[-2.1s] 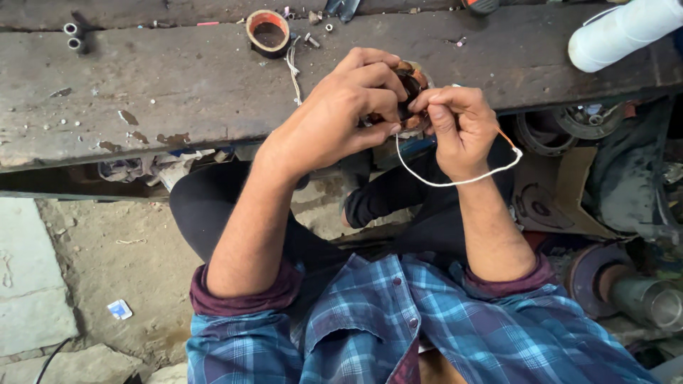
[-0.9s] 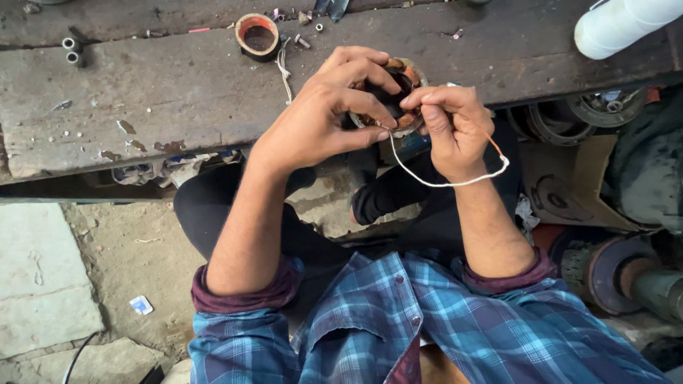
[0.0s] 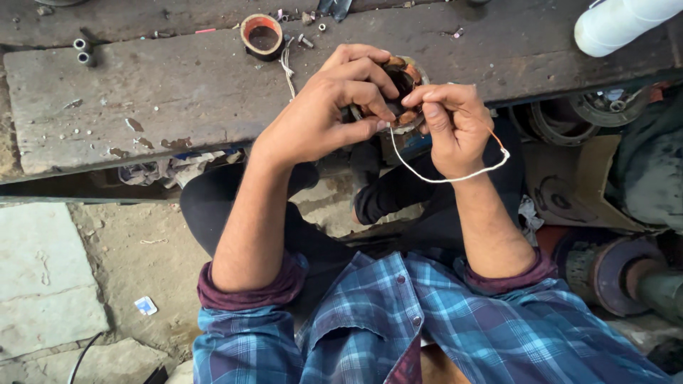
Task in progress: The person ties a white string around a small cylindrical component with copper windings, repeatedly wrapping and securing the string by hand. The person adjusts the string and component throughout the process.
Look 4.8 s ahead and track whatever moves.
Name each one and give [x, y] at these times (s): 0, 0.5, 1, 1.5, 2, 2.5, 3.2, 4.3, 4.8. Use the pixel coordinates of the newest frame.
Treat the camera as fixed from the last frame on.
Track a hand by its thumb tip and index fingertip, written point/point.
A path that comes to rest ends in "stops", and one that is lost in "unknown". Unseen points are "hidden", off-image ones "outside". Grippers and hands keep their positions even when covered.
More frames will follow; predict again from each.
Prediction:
white lacing string: [435, 181] [440, 179] [464, 174] [407, 195] [436, 191] [414, 183] [397, 175] [413, 181] [435, 175]
copper wire needle: [491, 132] [496, 133] [517, 123] [416, 89] [453, 133] [443, 119] [415, 86] hidden [448, 99]
left hand: [377, 131]/[384, 122] [385, 117]/[383, 94] [391, 122]/[385, 98] [398, 118]/[388, 101] [407, 118]/[406, 103] [398, 114]/[393, 104] [400, 106]/[396, 94] [394, 109]/[386, 101] [390, 104]/[386, 96]
right hand: [430, 101]/[433, 95] [430, 102]/[434, 96] [432, 96]/[440, 91] [424, 91]/[434, 90] [415, 101]/[432, 100] [421, 98]/[435, 99] [423, 87]/[435, 90] [415, 85]/[428, 85] [414, 82]/[424, 79]

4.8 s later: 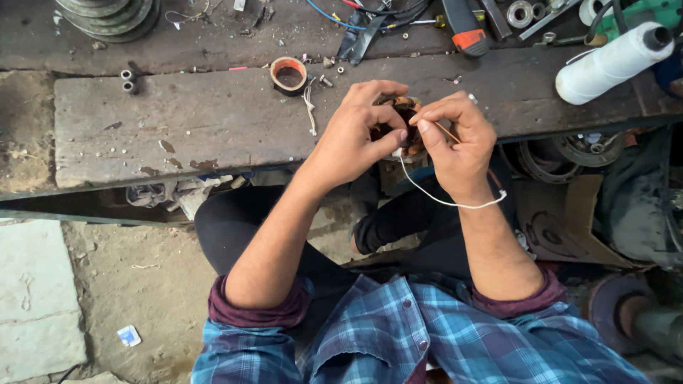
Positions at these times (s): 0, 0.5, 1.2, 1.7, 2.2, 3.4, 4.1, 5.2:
white lacing string: [440, 201] [435, 202] [443, 206] [441, 208] [420, 224] [433, 221] [447, 144] [423, 162]
copper wire needle: [451, 135] [453, 139] [468, 149] [447, 143] [448, 159] [430, 138] [409, 201] hidden
left hand: [401, 138]/[397, 131] [405, 136]/[399, 131] [407, 144]/[397, 140] [407, 147]/[396, 140] [402, 145]/[398, 139] [411, 147]/[395, 141] [414, 163]/[415, 155] [408, 135]/[404, 132]
right hand: [422, 120]/[430, 118] [428, 123]/[439, 121] [425, 127]/[433, 125] [431, 140]/[442, 129] [405, 190]/[402, 175] [406, 159]/[415, 158] [411, 208]/[420, 205] [384, 245]/[388, 240]

